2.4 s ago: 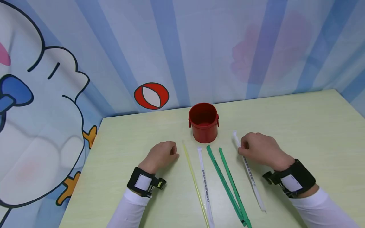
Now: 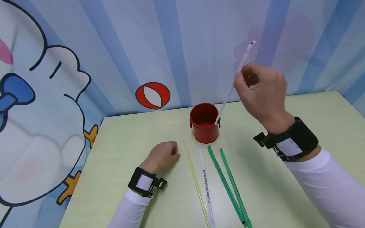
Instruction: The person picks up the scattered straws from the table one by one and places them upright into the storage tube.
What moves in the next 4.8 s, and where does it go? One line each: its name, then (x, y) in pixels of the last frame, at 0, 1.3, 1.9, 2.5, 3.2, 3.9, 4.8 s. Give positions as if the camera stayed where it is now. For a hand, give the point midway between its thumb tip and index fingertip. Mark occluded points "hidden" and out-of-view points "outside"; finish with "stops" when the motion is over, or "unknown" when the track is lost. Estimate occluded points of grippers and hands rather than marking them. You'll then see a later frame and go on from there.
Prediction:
white paper-wrapped straw: (234, 85) (217, 98) (215, 103) (216, 103) (201, 103) stops
left hand: (178, 152) (178, 152) (178, 152) (178, 152) (178, 152) (180, 152) (187, 156)
right hand: (236, 79) (217, 92) (213, 101) (214, 106) (228, 123) (236, 145) (237, 145)

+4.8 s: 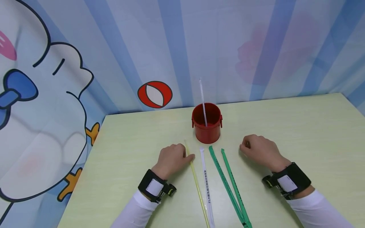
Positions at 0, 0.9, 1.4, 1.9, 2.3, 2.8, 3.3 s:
yellow straw: (197, 184) (189, 184) (185, 181) (183, 177) (180, 169) (178, 154) hidden
left hand: (188, 156) (186, 157) (182, 154) (175, 147) (172, 141) (170, 129) unknown

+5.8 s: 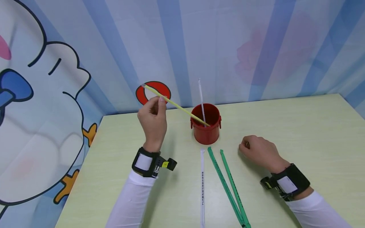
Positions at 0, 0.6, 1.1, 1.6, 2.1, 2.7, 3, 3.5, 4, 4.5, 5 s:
left hand: (166, 100) (176, 105) (177, 105) (178, 113) (181, 145) (182, 150) stops
right hand: (238, 145) (238, 145) (237, 146) (236, 146) (236, 146) (236, 146) (234, 148) (227, 160) (226, 169) stops

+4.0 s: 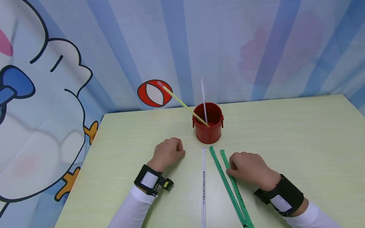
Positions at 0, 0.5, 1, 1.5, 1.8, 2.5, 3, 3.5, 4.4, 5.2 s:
green wrapped straw: (237, 189) (239, 190) (239, 188) (241, 185) (241, 178) (240, 149) (235, 120) (236, 94) (229, 82) (217, 97)
right hand: (227, 168) (229, 169) (230, 168) (232, 162) (231, 157) (233, 134) (234, 111) (236, 88) (227, 78) (216, 95)

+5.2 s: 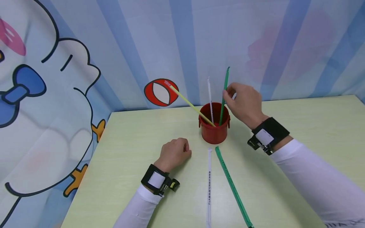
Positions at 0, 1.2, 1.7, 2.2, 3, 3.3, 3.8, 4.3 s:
green wrapped straw: (224, 97) (214, 103) stops
right hand: (222, 95) (222, 103) (233, 115) (237, 138) (242, 149) stops

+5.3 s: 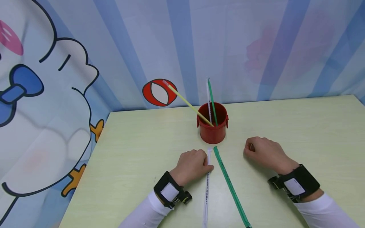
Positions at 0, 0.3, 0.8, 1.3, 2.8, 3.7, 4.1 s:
white paper-wrapped straw: (207, 189) (207, 189) (201, 187) (195, 180) (179, 130) (174, 98) (182, 103)
left hand: (206, 164) (205, 163) (201, 161) (194, 154) (170, 114) (167, 96) (174, 99)

